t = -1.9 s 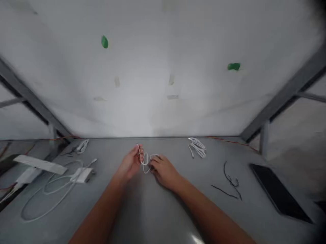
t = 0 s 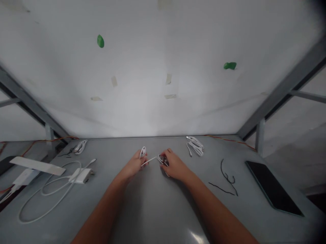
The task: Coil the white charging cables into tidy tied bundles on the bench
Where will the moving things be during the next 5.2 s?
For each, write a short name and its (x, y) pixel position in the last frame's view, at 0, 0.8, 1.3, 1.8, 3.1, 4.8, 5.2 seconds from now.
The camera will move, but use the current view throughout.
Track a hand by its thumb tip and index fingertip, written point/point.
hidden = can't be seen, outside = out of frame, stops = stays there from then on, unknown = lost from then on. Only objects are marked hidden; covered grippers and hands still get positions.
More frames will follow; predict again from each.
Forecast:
white charging cable: (151, 158) (149, 156) (151, 158) (149, 160) (153, 156) (159, 160) (157, 161)
left hand: (149, 154)/(147, 156) (145, 146)/(147, 147) (154, 155)/(148, 155) (148, 150)/(146, 148) (155, 153)/(155, 154) (72, 147)/(70, 155) (87, 144)/(83, 146)
right hand: (163, 165)/(161, 159) (164, 158)/(162, 158) (167, 156)/(166, 148) (165, 158)/(164, 156) (154, 158)/(156, 155) unknown

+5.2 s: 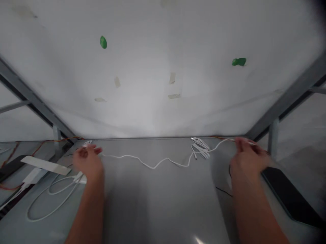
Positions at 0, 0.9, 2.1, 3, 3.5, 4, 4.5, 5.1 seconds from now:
white charging cable: (160, 163) (165, 166) (167, 170) (155, 155) (154, 156) (155, 155) (152, 150) (154, 157)
left hand: (91, 145)/(87, 147) (138, 146)/(138, 147) (157, 157)/(161, 157) (143, 146)/(144, 151) (151, 150)/(147, 153) (132, 148)/(130, 148) (134, 142)/(134, 145) (152, 149)/(150, 149)
right hand: (240, 138)/(246, 142) (185, 146)/(188, 146) (174, 180)/(178, 176) (171, 152)/(171, 156) (164, 163)/(166, 158) (184, 160)/(188, 161) (188, 153)/(193, 156) (169, 158)/(172, 158)

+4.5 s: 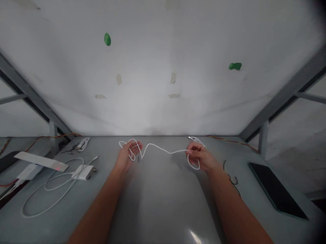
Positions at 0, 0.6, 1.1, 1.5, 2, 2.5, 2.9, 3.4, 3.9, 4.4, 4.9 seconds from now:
white charging cable: (152, 147) (153, 154) (156, 160) (151, 155) (160, 157) (162, 159) (162, 159) (157, 153) (150, 148) (152, 148) (155, 150)
black twist tie: (227, 187) (227, 187) (227, 187) (227, 187) (227, 187) (227, 187) (227, 187) (227, 187) (216, 186) (160, 151) (151, 144)
left hand: (133, 140)/(134, 143) (151, 146)/(149, 146) (154, 148)/(157, 157) (157, 151)/(155, 147) (163, 157)/(161, 148) (163, 156)/(165, 155) (163, 155)/(165, 154) (152, 147)/(152, 156) (147, 146)/(149, 145) (149, 146)/(149, 145) (154, 148)/(158, 151)
right hand: (187, 150)/(191, 154) (168, 155)/(171, 156) (164, 158)/(160, 156) (160, 160)/(162, 158) (160, 161)/(159, 152) (165, 149)/(160, 153) (167, 149)/(165, 153) (220, 183)/(217, 180) (228, 193)/(222, 198) (167, 161)/(163, 158) (154, 151)/(155, 152)

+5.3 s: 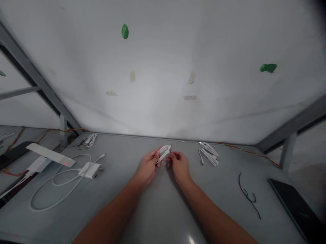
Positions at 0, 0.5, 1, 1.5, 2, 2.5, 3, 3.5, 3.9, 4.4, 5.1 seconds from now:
white charging cable: (164, 152) (161, 152) (160, 154) (161, 157) (160, 156) (160, 156) (160, 156) (160, 157) (161, 158) (169, 162) (165, 156)
black twist tie: (171, 150) (166, 154) (161, 160) (160, 156) (160, 156) hidden hidden hidden (162, 159) (169, 163) (166, 156)
left hand: (162, 151)/(164, 148) (160, 150)/(160, 153) (158, 152)/(158, 154) (157, 157)/(161, 160) (160, 156)/(163, 156) (160, 155)/(163, 157) (159, 158)/(162, 159) (162, 153)/(160, 157) (165, 159)/(163, 155) (165, 166)/(174, 169) (151, 154)/(150, 146)
right hand: (169, 151)/(171, 153) (162, 158)/(160, 159) (163, 162)/(157, 161) (165, 163)/(160, 163) (165, 161)/(160, 162) (164, 160)/(158, 161) (164, 159)/(159, 161) (164, 159)/(161, 160) (165, 160)/(165, 154) (171, 162)/(173, 155) (174, 155)/(175, 146)

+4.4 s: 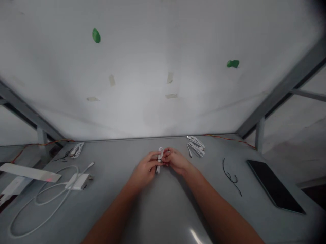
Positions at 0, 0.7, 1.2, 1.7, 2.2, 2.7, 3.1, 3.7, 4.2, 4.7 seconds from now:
white charging cable: (159, 160) (156, 155) (156, 155) (156, 155) (156, 155) (156, 155) (156, 155) (108, 153) (98, 161) (98, 161)
black twist tie: (159, 161) (98, 161) stops
white charging cable: (196, 150) (196, 150) (196, 150) (196, 150) (196, 150) (196, 150) (196, 150) (194, 147) (178, 152) (163, 160)
left hand: (155, 164)/(165, 166) (143, 155)/(141, 147) (144, 156)/(144, 148) (149, 158)/(149, 149) (149, 158)/(148, 149) (149, 158)/(148, 149) (151, 158)/(152, 147) (123, 156)/(122, 153) (149, 159)/(152, 152) (155, 165)/(161, 157)
right hand: (161, 160)/(163, 152) (165, 152)/(165, 144) (163, 154)/(163, 145) (163, 155)/(162, 146) (163, 157)/(162, 146) (162, 157)/(162, 146) (162, 155)/(162, 146) (198, 147)/(195, 143) (183, 155)/(179, 151) (172, 162)/(164, 159)

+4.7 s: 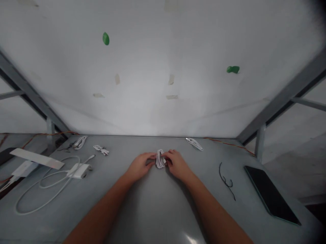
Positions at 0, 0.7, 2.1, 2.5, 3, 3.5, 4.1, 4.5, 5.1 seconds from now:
white charging cable: (160, 159) (159, 160) (158, 155) (153, 153) (152, 152) (152, 152) (153, 152) (155, 157) (160, 163)
left hand: (152, 163)/(158, 155) (160, 157)/(159, 154) (144, 147)/(143, 142) (156, 157)/(155, 158) (157, 158)/(155, 158) (157, 159)/(155, 159) (154, 156)/(151, 155) (123, 147)/(122, 152) (157, 156)/(160, 160)
right hand: (169, 161)/(161, 158) (160, 155)/(162, 159) (173, 150)/(170, 148) (162, 158)/(160, 157) (161, 159)/(159, 158) (161, 159)/(159, 158) (163, 157)/(161, 156) (182, 152)/(185, 154) (159, 162)/(159, 159)

